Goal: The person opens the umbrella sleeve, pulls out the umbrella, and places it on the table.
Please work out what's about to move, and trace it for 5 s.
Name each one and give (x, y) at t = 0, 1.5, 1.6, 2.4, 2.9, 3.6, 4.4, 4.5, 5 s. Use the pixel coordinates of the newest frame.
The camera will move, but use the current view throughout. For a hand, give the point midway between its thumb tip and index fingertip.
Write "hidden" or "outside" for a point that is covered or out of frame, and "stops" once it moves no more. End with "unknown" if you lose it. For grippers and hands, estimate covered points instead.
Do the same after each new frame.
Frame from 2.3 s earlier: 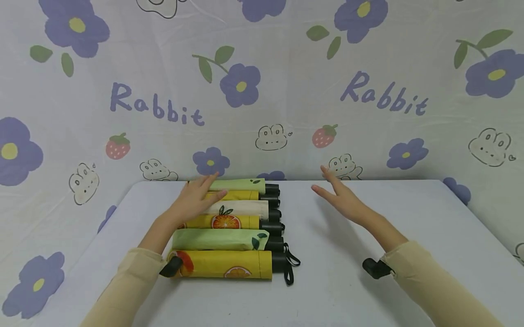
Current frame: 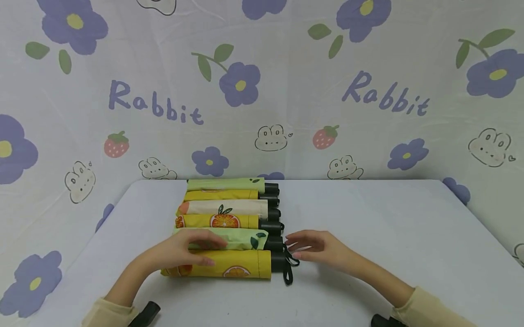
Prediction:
left hand: (229, 244) (227, 250) (227, 251) (228, 252) (229, 254) stops
right hand: (292, 238) (285, 249) (285, 249) (280, 252) (276, 256) stops

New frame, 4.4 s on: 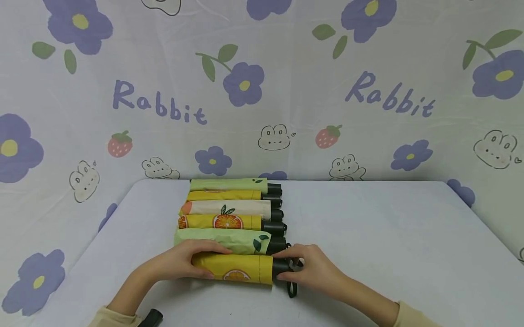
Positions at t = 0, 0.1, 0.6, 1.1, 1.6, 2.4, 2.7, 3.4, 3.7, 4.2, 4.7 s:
black and yellow folded umbrella: (280, 267) (280, 267) (280, 268) (281, 267) (285, 268) (291, 268) (294, 268) (300, 267) (302, 267) (308, 268) (308, 267)
right hand: (278, 258) (277, 258) (278, 259) (279, 257) (287, 254) (299, 254) (304, 253) (317, 252) (322, 252) (330, 252) (330, 252)

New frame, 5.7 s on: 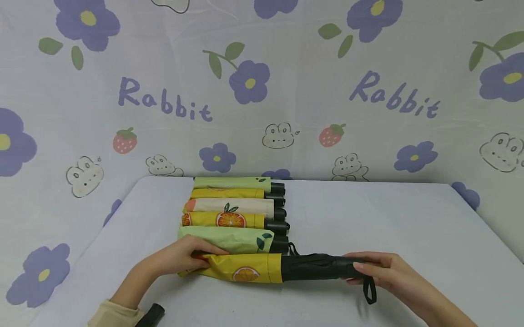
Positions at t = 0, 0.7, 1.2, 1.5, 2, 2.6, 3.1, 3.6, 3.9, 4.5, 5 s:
black and yellow folded umbrella: (316, 267) (332, 266) (344, 266) (357, 265) (370, 262) (375, 261) (375, 264) stops

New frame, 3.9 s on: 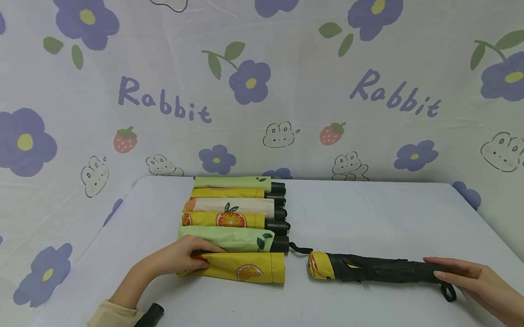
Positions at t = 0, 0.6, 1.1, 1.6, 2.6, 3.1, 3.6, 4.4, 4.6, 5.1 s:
left hand: (227, 252) (227, 252) (229, 252) (226, 244) (224, 227) (223, 227) (222, 226) (222, 229) stops
right hand: (418, 255) (419, 257) (418, 247) (407, 236) (372, 220) (347, 215) (328, 216) (303, 220) (299, 222) (290, 225)

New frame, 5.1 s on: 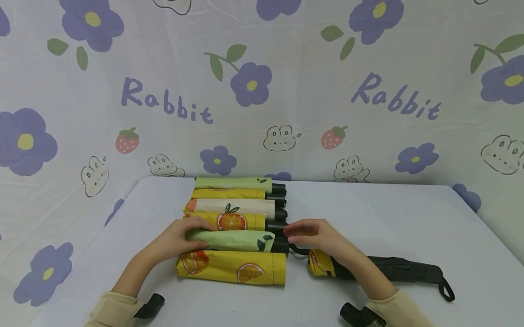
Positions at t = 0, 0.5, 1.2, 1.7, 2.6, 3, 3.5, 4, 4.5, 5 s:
black and yellow folded umbrella: (281, 244) (280, 245) (280, 244) (280, 244) (280, 244) (281, 245) (281, 242) (285, 239) (290, 238) (296, 237)
right hand: (290, 226) (286, 229) (283, 233) (282, 237) (282, 237) (282, 238) (282, 233) (291, 228) (301, 225) (312, 223)

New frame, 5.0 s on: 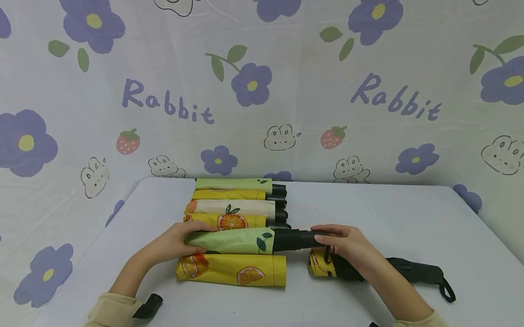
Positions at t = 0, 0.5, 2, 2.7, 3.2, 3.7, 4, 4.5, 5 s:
black and yellow folded umbrella: (296, 240) (301, 240) (316, 238) (340, 236) (358, 233) (370, 238) (372, 240) (372, 243) hidden
right hand: (312, 225) (318, 225) (357, 220) (385, 219) (406, 219) (414, 223) (416, 226) (413, 229) unknown

